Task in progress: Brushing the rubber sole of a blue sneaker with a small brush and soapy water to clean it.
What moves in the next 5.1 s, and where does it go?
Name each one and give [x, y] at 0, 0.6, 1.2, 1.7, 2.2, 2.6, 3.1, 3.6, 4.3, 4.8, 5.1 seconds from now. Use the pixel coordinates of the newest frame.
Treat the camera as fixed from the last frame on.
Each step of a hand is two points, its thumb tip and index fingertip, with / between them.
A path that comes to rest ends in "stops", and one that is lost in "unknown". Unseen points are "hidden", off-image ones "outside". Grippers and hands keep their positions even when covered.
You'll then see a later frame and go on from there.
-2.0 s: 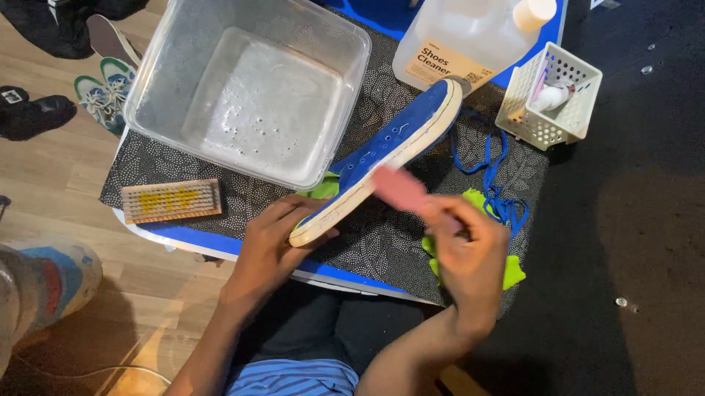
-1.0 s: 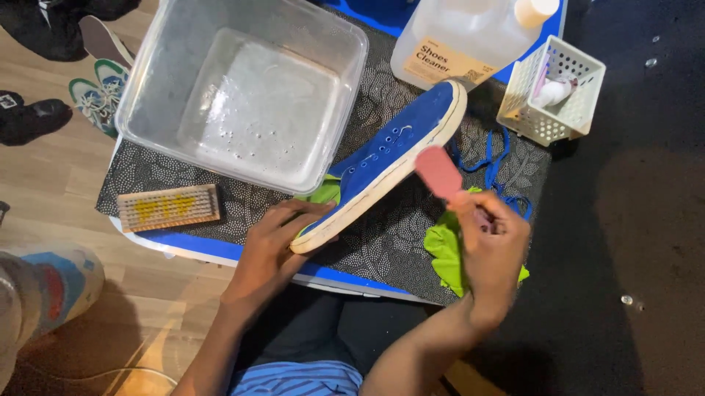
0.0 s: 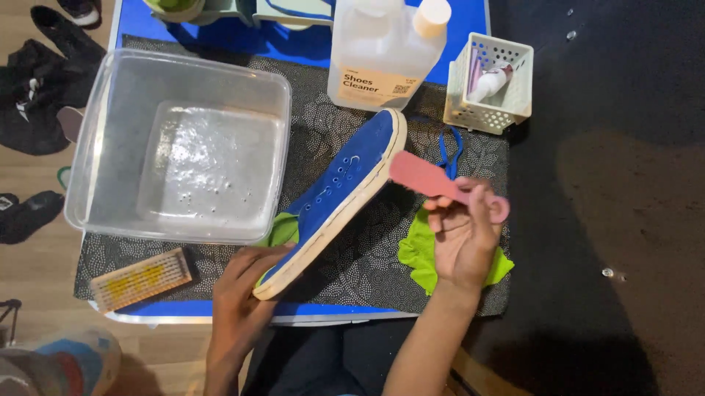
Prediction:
blue sneaker: [333, 201] [333, 203] [331, 203] [330, 200] [322, 220] [312, 223] [315, 223] [318, 223] [317, 222] stops
small pink brush: [443, 187] [428, 198] [423, 199] [425, 193] [447, 190] [453, 197] [361, 305] [361, 305] [361, 305] [364, 306] [370, 261]
lime green cloth: [435, 251] [435, 251] [435, 251] [435, 251] [435, 251] [435, 251] [435, 251] [475, 201] [418, 164] [428, 181] [428, 181]
blue shoelace: [451, 154] [451, 154] [451, 154] [451, 154] [451, 154] [451, 154] [451, 154] [443, 161] [455, 178] stops
left hand: [285, 280]/[291, 255] [286, 279]/[290, 254] [291, 276]/[294, 259] [286, 279]/[286, 249] [277, 292]/[282, 279] [264, 295]/[262, 269] [265, 291]/[264, 268] [264, 291]/[261, 261] [260, 293]/[267, 268] [271, 291]/[264, 269] [269, 290]/[268, 278]
right hand: [477, 190]/[459, 186] [447, 197]/[444, 199] [440, 196]/[434, 195] [443, 193]/[441, 193] [461, 189]/[453, 189] [478, 197]/[467, 197] [442, 264]/[425, 246] [496, 173]/[501, 172] [399, 188]/[407, 171] [373, 310]/[368, 299] [374, 280]/[367, 259]

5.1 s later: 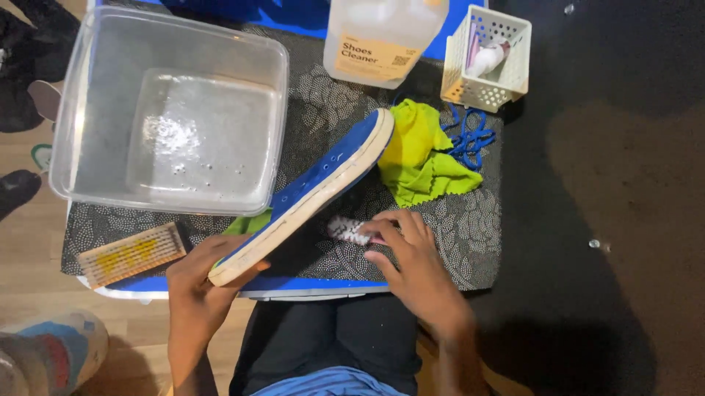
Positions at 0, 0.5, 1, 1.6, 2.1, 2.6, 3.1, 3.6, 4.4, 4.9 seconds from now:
blue sneaker: [306, 196] [307, 196] [316, 206] [323, 197] [317, 197] [324, 208] [334, 173] [325, 202] [310, 191] [297, 204]
small pink brush: [366, 233] [368, 255] [368, 255] [368, 255] [368, 255] [368, 255] [368, 255] [368, 255] [369, 245] [194, 114]
lime green cloth: [424, 156] [410, 135] [400, 151] [358, 207] [359, 224] [413, 221] [338, 256] [528, 200] [451, 171] [451, 171]
left hand: [263, 264]/[262, 253] [266, 268]/[261, 243] [282, 289]/[284, 254] [324, 290]/[314, 255] [328, 283]/[311, 290] [313, 275]/[262, 211] [308, 249]/[203, 193] [278, 274]/[256, 235] [275, 260]/[281, 246] [264, 257]/[274, 254]
right hand: [368, 254]/[361, 234] [418, 105]/[417, 92] [392, 200]/[368, 162] [353, 281]/[314, 257] [361, 297]/[317, 284] [465, 256]/[475, 220] [425, 292]/[401, 284] [610, 232]/[624, 173] [420, 255]/[412, 245] [244, 121]/[231, 104]

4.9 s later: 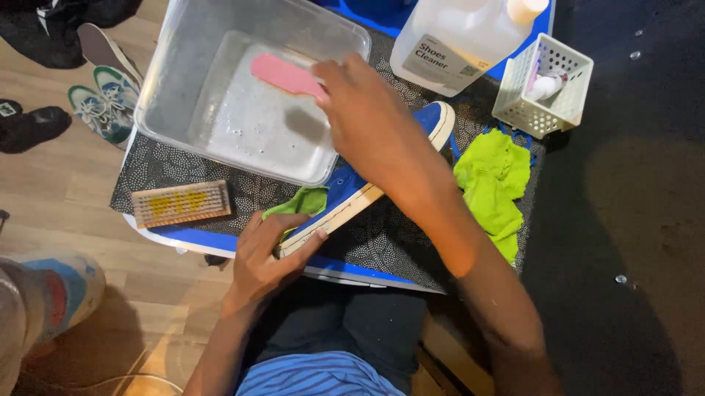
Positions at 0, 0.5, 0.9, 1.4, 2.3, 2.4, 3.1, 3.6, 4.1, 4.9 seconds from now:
blue sneaker: [352, 189] [366, 212] [388, 211] [394, 189] [373, 183] [366, 179] [365, 176] [365, 172] [363, 173] [337, 176]
small pink brush: [308, 84] [297, 81] [292, 90] [265, 116] [436, 174] [454, 198] [413, 204] [409, 174] [407, 175] [361, 90]
left hand: [310, 233]/[323, 232] [312, 271]/[328, 221] [378, 271]/[349, 211] [379, 243]/[384, 231] [371, 206]/[357, 233] [373, 204]/[388, 218] [359, 196]/[355, 226] [357, 192]/[362, 215] [354, 191]/[366, 214] [364, 199]/[378, 184]
right hand: [324, 100]/[315, 82] [311, 100]/[307, 79] [271, 102]/[305, 89] [244, 139]/[268, 119] [414, 204]/[403, 173] [433, 229]/[438, 201] [389, 241]/[397, 201] [382, 206]/[395, 168] [385, 203]/[392, 168] [356, 128]/[353, 69]

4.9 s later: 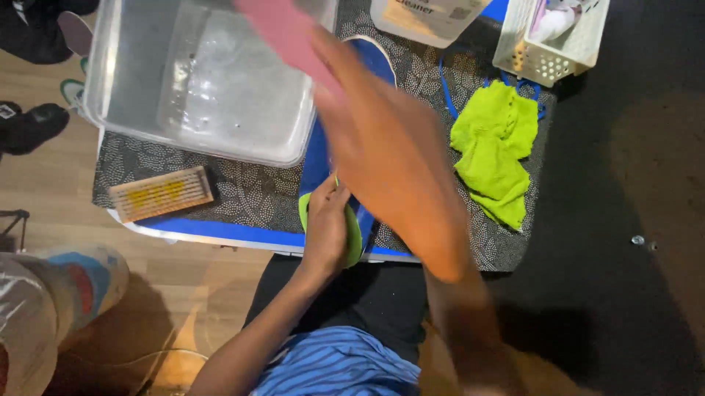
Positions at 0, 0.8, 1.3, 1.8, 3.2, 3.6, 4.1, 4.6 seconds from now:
blue sneaker: [323, 154] [344, 149] [345, 156] [351, 153] [350, 154] [351, 151] stops
small pink brush: [308, 55] [267, 109] [377, 156] [374, 219] [380, 169] [365, 267] [385, 156] [371, 209]
left hand: [354, 176]/[369, 158] [343, 182]/[359, 179] [347, 172]/[367, 161] [348, 173]/[364, 184] [352, 172]/[363, 154] [350, 172]/[370, 159] [350, 168]/[372, 154] [351, 169]/[373, 170]
right hand: [327, 100]/[315, 31] [274, 139]/[267, 88] [384, 182]/[392, 145] [380, 248]/[381, 211] [373, 192]/[387, 149] [361, 294]/[372, 256] [377, 184]/[391, 144] [359, 238]/[374, 200]

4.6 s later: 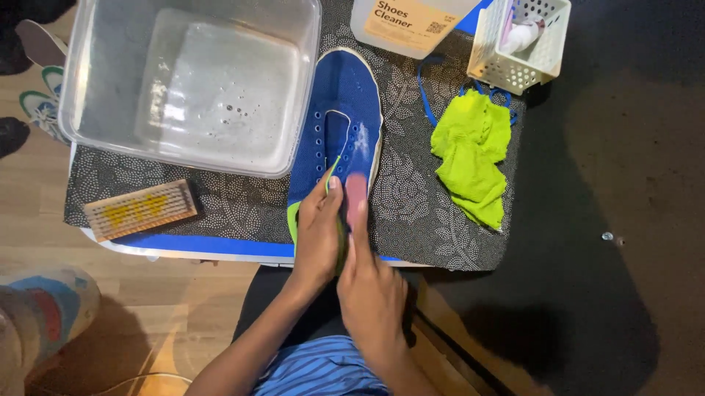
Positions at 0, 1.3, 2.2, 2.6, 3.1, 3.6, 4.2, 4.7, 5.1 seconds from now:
blue sneaker: [335, 157] [336, 154] [333, 152] [333, 158] [334, 157] [336, 158] [335, 158] [328, 155] [349, 152]
small pink brush: [357, 217] [353, 249] [366, 237] [362, 110] [373, 167] [371, 152] [372, 106] [336, 91] [221, 41]
left hand: [337, 177]/[358, 178] [336, 178]/[350, 158] [335, 176]/[348, 156] [329, 178]/[345, 160] [330, 175]/[346, 159] [337, 178]/[351, 162] [336, 172]/[350, 156] [336, 178]/[333, 204] [345, 187]/[360, 178]
right hand: [347, 246]/[360, 207] [351, 278]/[356, 237] [365, 264]/[366, 221] [364, 133]/[361, 102] [381, 186]/[373, 156] [370, 174]/[368, 143] [371, 126]/[370, 94] [338, 119]/[338, 91] [253, 70]/[229, 61]

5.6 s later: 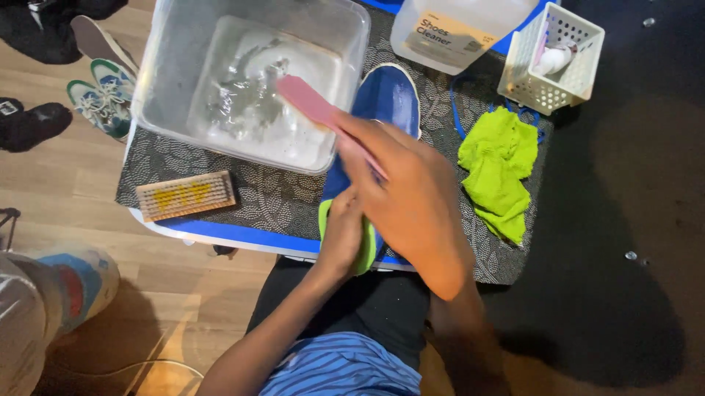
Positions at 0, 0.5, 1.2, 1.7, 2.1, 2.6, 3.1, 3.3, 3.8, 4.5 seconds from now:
small pink brush: [333, 123] [387, 271] [404, 166] [403, 177] [396, 219] [385, 212] [379, 221] [399, 153] [380, 189] [395, 114]
left hand: [371, 192]/[385, 191] [366, 185]/[370, 173] [369, 182]/[377, 169] [362, 177]/[377, 168] [364, 175]/[381, 167] [362, 181]/[376, 169] [346, 172]/[380, 165] [347, 168]/[382, 157] [338, 179]/[366, 168] [354, 174]/[380, 159]
right hand: [346, 146]/[331, 116] [386, 300]/[390, 267] [402, 187]/[400, 170] [397, 191]/[396, 180] [390, 238]/[390, 219] [383, 238]/[377, 216] [379, 243]/[374, 219] [401, 166]/[392, 152] [376, 204]/[373, 187] [391, 135]/[394, 113]

